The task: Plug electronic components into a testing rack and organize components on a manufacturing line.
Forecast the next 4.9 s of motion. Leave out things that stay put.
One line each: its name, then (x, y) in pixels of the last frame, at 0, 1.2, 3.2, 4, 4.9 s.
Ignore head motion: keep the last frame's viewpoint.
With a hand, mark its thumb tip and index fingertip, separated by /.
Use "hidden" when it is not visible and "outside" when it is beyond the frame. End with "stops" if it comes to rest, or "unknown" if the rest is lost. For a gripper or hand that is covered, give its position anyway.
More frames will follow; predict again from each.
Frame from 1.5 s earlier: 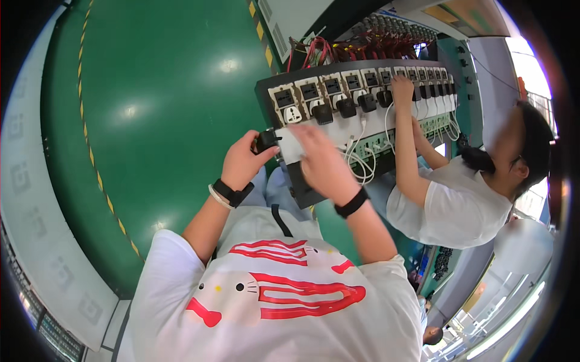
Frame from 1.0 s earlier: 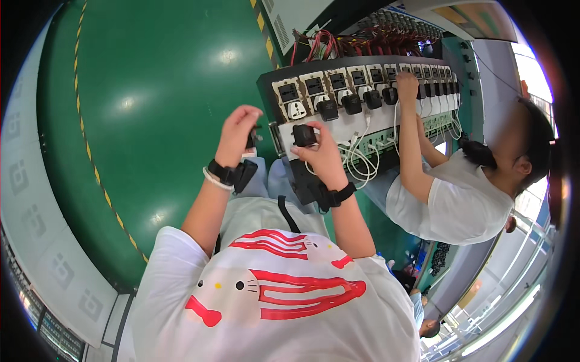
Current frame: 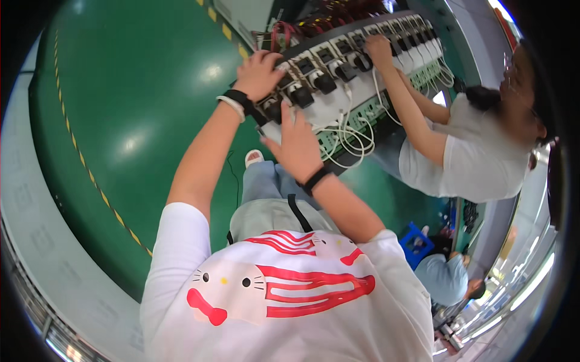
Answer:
white USB cable: (332, 156) (326, 177) (285, 167) stops
white USB cable: hidden (357, 158) (354, 162) (348, 149) (328, 130)
left hand: (281, 71)/(277, 57) (272, 109)/(270, 97) (300, 99)/(305, 84) stops
right hand: (272, 139)/(289, 112) (319, 145)/(309, 144) (308, 123)/(310, 120) (307, 116)/(303, 113) (324, 117)/(330, 113)

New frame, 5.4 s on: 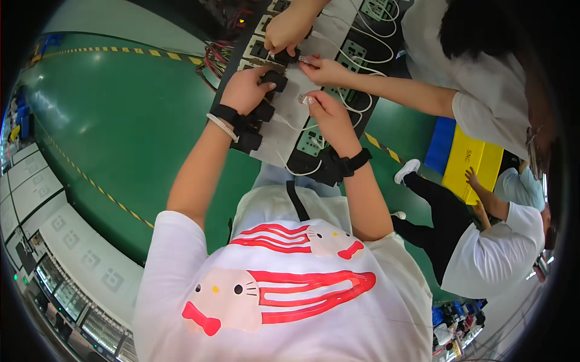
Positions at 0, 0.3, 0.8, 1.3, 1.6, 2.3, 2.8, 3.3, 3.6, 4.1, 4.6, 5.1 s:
black power adapter: hidden hidden hidden hidden hidden (239, 98) (196, 106) (435, 190) (429, 141) (451, 101) (468, 104) (474, 103)
white USB cable: (355, 121) (352, 128) (351, 125) (350, 121) (320, 114) (320, 114) hidden hidden hidden hidden hidden hidden
left hand: (274, 86)/(270, 71) (269, 92)/(265, 74) (269, 92)/(267, 74) (272, 88)/(271, 73) (254, 85)/(250, 67) (235, 102)/(230, 97) (199, 107)/(191, 86) (439, 183)/(438, 186) (433, 136)/(434, 139) (457, 102)/(457, 101) (470, 102)/(469, 101) (475, 100)/(474, 97)
right hand: (310, 99)/(306, 100) (291, 94)/(290, 94) (289, 93)/(289, 90) (286, 90)/(290, 83) (329, 137)/(334, 120) (350, 117)/(356, 113) (345, 131)/(353, 120) (388, 168)/(385, 171) (396, 158)/(393, 161) (451, 101)/(448, 102) (475, 44)/(481, 41) (471, 44)/(473, 39)

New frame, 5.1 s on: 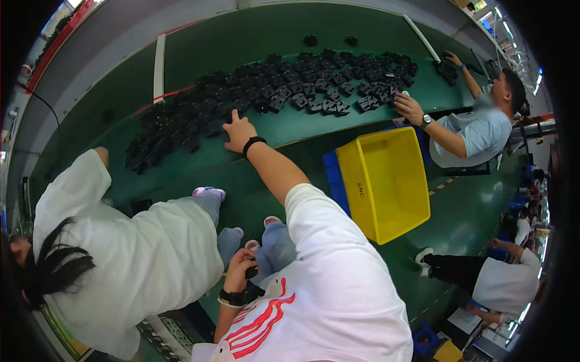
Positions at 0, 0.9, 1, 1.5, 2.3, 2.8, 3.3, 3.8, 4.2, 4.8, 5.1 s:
black power adapter: (252, 271) (241, 297) (248, 304) (249, 294) (295, 156) (252, 150) (255, 198) (271, 309) (260, 346) outside outside
black power adapter: (227, 132) (238, 263) (240, 291) (238, 278) (292, 137) (236, 137) (234, 188) (254, 307) (244, 348) outside (174, 361)
black power adapter: hidden (250, 275) (253, 302) (258, 285) (300, 146) (247, 142) (246, 188) (263, 304) (252, 344) outside (182, 359)
black power adapter: (351, 41) (351, 41) (351, 41) (351, 41) (327, 45) (286, 38) (240, 127) (233, 304) (174, 324) (131, 293) (130, 304)
black power adapter: (311, 41) (311, 41) (311, 41) (311, 41) (311, 41) (270, 22) (224, 136) hidden hidden hidden hidden
left hand: (253, 262)/(252, 256) (230, 282)/(242, 268) (236, 286)/(254, 273) (228, 282)/(254, 271) (284, 143)/(302, 147) (238, 139)/(242, 140) (235, 191)/(243, 188) (257, 306)/(256, 297) (247, 348)/(244, 340) outside/(202, 359) outside/(178, 352)
right hand: (230, 145)/(227, 130) (248, 284)/(241, 270) (255, 312)/(246, 300) (256, 294)/(253, 278) (318, 43)/(326, 40) (275, 52)/(284, 42) (256, 147)/(244, 133) (232, 283)/(220, 285) (175, 318)/(169, 309) (132, 291)/(121, 281) (133, 301)/(118, 298)

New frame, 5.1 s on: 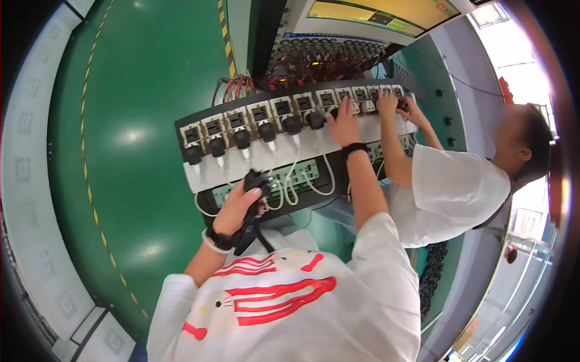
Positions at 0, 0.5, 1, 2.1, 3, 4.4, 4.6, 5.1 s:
black power adapter: (253, 208) (268, 178) (283, 149) (298, 168) (323, 156) (327, 143) (375, 115) (381, 110)
black power adapter: (257, 182) (299, 170) (352, 122) (352, 109) stops
black power adapter: (258, 195) (276, 154) (281, 135) (306, 145) (371, 121) (368, 106) stops
left hand: (257, 192)/(262, 183) (291, 186)/(285, 161) (292, 156)/(288, 145) (302, 148)/(303, 133) (330, 138)/(334, 138) (303, 130)/(315, 130) (312, 128)/(319, 126) (293, 142)/(300, 141)
right hand: (330, 115)/(341, 96) (281, 177)/(299, 157) (350, 120)/(352, 115) (312, 161)/(316, 130) (364, 122)/(368, 114) (323, 153)/(326, 132) (372, 122)/(374, 111) (387, 103)/(381, 110)

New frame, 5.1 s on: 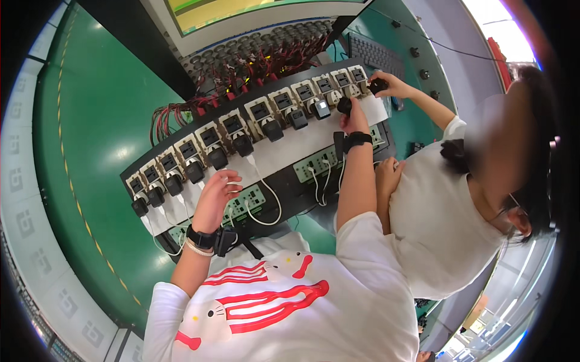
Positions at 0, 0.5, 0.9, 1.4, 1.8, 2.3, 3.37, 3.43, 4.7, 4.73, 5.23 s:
black power adapter: (344, 105) (348, 101) (341, 100) (358, 93) stops
white USB cable: (316, 190) (316, 190) (316, 190) (316, 177) (300, 222) (312, 192) (284, 197) stops
white USB cable: (325, 186) (325, 186) (325, 186) (325, 186) (325, 186) (325, 186) (318, 184) (316, 190) (302, 143) stops
left hand: (224, 179)/(234, 174) (215, 175)/(225, 171) (210, 187)/(220, 183) (204, 197)/(213, 193) (224, 157)/(236, 155) (272, 129)/(275, 113) (270, 128)/(273, 114) (271, 127)/(273, 113) (291, 115)/(292, 106) stops
right hand: (352, 95)/(345, 104) (360, 95)/(345, 100) (351, 91)/(347, 100) (323, 169)/(332, 163) (303, 266)/(298, 247) (286, 148)/(284, 152) (307, 196)/(319, 185) (306, 207)/(315, 194) (300, 141)/(298, 142) stops

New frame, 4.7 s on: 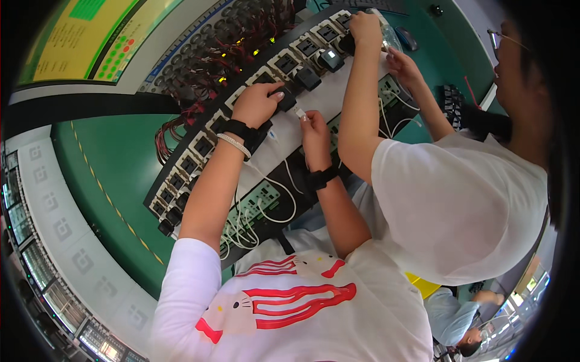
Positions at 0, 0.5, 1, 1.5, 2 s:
white USB cable: (306, 120) (301, 121) (309, 163) hidden hidden
left hand: (280, 95)/(280, 84) (280, 96)/(280, 85) (283, 92)/(281, 84) (285, 88)/(281, 78) (311, 72)/(305, 64)
right hand: (302, 118)/(300, 118) (298, 117)/(296, 118) (330, 136)/(338, 123) (339, 249)/(337, 205) (351, 228)/(337, 180)

